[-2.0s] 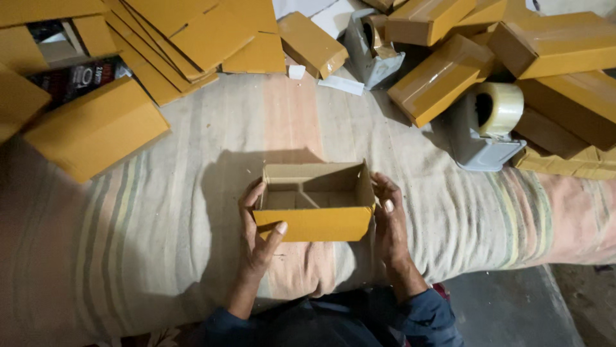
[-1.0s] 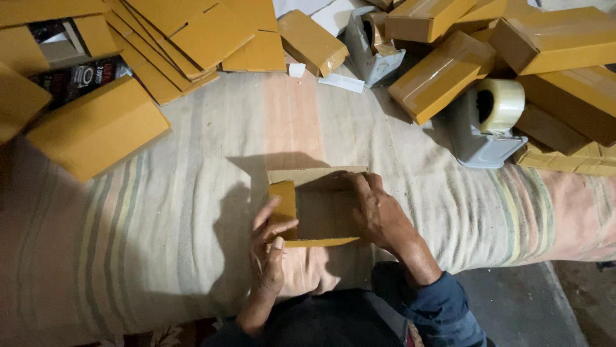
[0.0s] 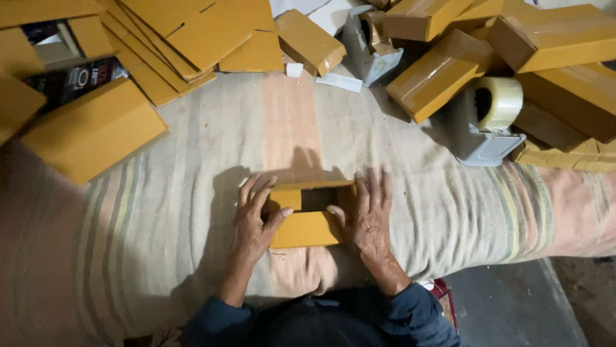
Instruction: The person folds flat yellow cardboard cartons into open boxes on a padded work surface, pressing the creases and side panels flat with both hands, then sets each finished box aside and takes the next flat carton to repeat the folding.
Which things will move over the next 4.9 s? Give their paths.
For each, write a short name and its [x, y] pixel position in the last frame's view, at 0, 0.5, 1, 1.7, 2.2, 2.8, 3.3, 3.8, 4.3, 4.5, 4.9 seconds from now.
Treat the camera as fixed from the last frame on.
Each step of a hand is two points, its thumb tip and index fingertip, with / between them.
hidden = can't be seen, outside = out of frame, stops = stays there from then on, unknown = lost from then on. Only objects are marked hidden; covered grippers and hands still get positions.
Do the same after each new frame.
yellow cardboard box: [312, 214] [316, 213] [316, 219] [327, 199] [328, 201] [324, 205] [323, 203] stops
left hand: [289, 209]/[272, 179] [308, 208]/[293, 182] [292, 199]/[279, 174] [290, 172]/[288, 156] [282, 177]/[281, 170] [312, 189]/[295, 170] [307, 187]/[288, 164] [314, 186]/[314, 169] [316, 172]/[305, 175] [314, 177]/[312, 173] [315, 168]/[303, 168]
right hand: [333, 207]/[360, 178] [322, 199]/[335, 173] [344, 200]/[354, 175] [295, 184]/[301, 157] [289, 187]/[296, 161] [314, 187]/[323, 161] [333, 188]/[344, 159] [322, 185]/[324, 170] [328, 170]/[338, 172] [319, 177]/[325, 174] [321, 173]/[329, 175]

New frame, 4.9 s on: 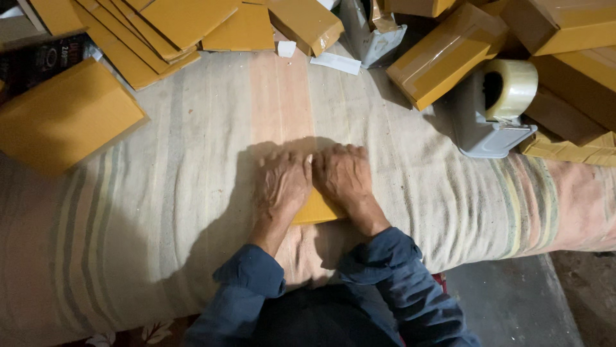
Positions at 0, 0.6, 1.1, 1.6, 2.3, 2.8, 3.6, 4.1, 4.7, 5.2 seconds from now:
left hand: [309, 157]/[296, 156] [314, 179]/[308, 150] [304, 228]/[305, 174] [303, 227]/[297, 167] [301, 222]/[289, 171] [302, 222]/[295, 175] [311, 208]/[286, 168] [291, 191]/[268, 159] [297, 177]/[279, 150] [308, 166]/[295, 156]
right hand: [316, 161]/[324, 163] [311, 201]/[319, 149] [340, 227]/[318, 163] [332, 226]/[329, 166] [334, 220]/[339, 161] [319, 229]/[324, 161] [319, 196]/[341, 152] [329, 183]/[351, 152] [323, 174]/[338, 142] [314, 170]/[325, 155]

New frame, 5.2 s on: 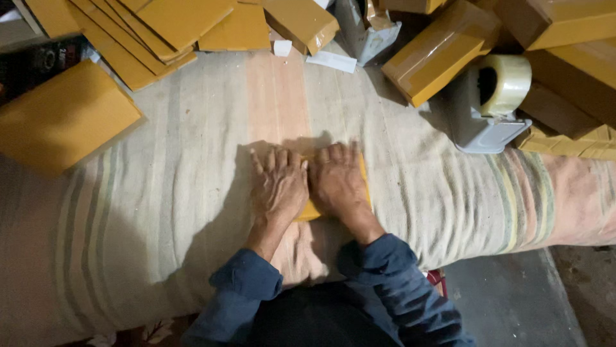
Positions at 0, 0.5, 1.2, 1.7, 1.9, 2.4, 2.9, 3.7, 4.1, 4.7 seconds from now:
left hand: [306, 164]/[293, 155] [284, 165]/[272, 145] [299, 158]/[294, 157] [301, 160]/[299, 150] [303, 154]/[296, 153] [310, 153]/[302, 153] [306, 157]/[304, 154] [311, 163]/[306, 153] [312, 197]/[305, 159] [303, 224]/[293, 169]
right hand: [312, 169]/[323, 153] [327, 157]/[341, 142] [309, 160]/[314, 158] [306, 159]/[311, 153] [316, 154]/[325, 155] [321, 154]/[332, 155] [317, 155]/[324, 157] [318, 155]/[330, 153] [317, 215]/[319, 153] [330, 223]/[319, 158]

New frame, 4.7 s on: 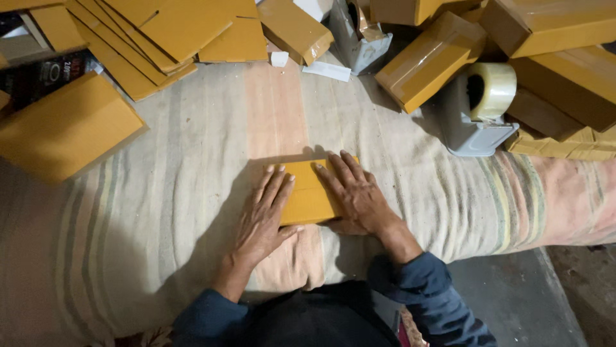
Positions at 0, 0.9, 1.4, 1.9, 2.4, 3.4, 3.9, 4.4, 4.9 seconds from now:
left hand: [302, 230]/[291, 175] [305, 194]/[294, 165] [298, 191]/[280, 162] [303, 189]/[283, 159] [301, 180]/[287, 157] [300, 166]/[289, 169] [299, 173]/[290, 158] [299, 174]/[277, 152] [303, 186]/[255, 158]
right hand: [329, 228]/[317, 164] [320, 194]/[323, 161] [308, 184]/[324, 154] [316, 179]/[329, 155] [318, 180]/[330, 158] [326, 167]/[331, 160] [326, 176]/[328, 154] [313, 179]/[334, 155] [323, 172]/[335, 158]

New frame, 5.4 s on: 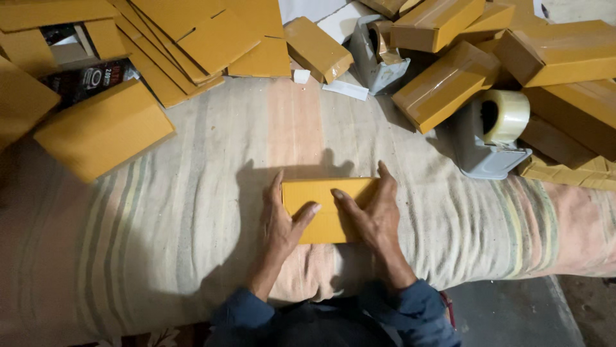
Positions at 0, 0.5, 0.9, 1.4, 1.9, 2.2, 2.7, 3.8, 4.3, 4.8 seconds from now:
yellow cardboard box: [329, 210] [333, 210] outside outside stops
yellow cardboard carton: [264, 52] [264, 52] [264, 52] [264, 52] [264, 52] outside [340, 106] [343, 189] [338, 198] [323, 192]
left hand: [318, 206]/[277, 172] [300, 208]/[280, 180] outside [262, 117]/[261, 118] [262, 68]/[263, 64] [274, 57]/[276, 58] [290, 174]/[289, 167] [249, 190]/[248, 163] [252, 165]/[283, 144] [309, 228]/[273, 176]
right hand: [337, 191]/[383, 162] [392, 188]/[374, 186] [378, 198]/[361, 201] [346, 217]/[349, 207] [336, 228]/[343, 213] [334, 233]/[340, 217] [350, 222]/[354, 215] [399, 190]/[392, 170] [359, 209]/[377, 176] [346, 204]/[366, 182]

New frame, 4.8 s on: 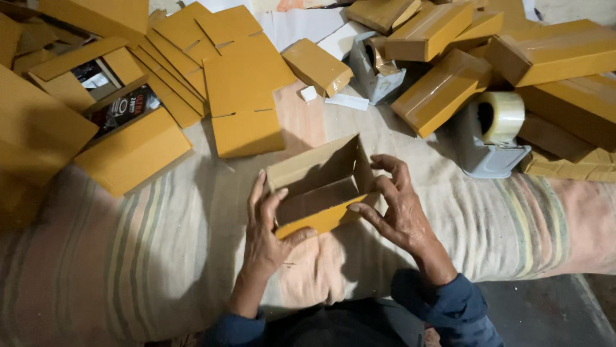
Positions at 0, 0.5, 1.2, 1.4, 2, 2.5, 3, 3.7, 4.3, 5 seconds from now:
yellow cardboard carton: [320, 188] [325, 195] [325, 196] [328, 200] [330, 203] [327, 203] stops
left hand: [317, 233]/[281, 185] [324, 237]/[305, 192] [303, 205]/[269, 162] [301, 209]/[289, 168] [294, 218]/[294, 187] [297, 220]/[298, 192] [310, 207]/[297, 185] [308, 185]/[292, 161] [295, 187]/[278, 164] [314, 187]/[303, 178]
right hand: [352, 208]/[370, 186] [350, 222]/[372, 185] [362, 200]/[384, 160] [360, 198]/[383, 161] [280, 227]/[297, 178] [305, 202]/[326, 167] [332, 194]/[347, 162] [331, 192]/[342, 162] [337, 193]/[343, 164] [342, 195]/[345, 164]

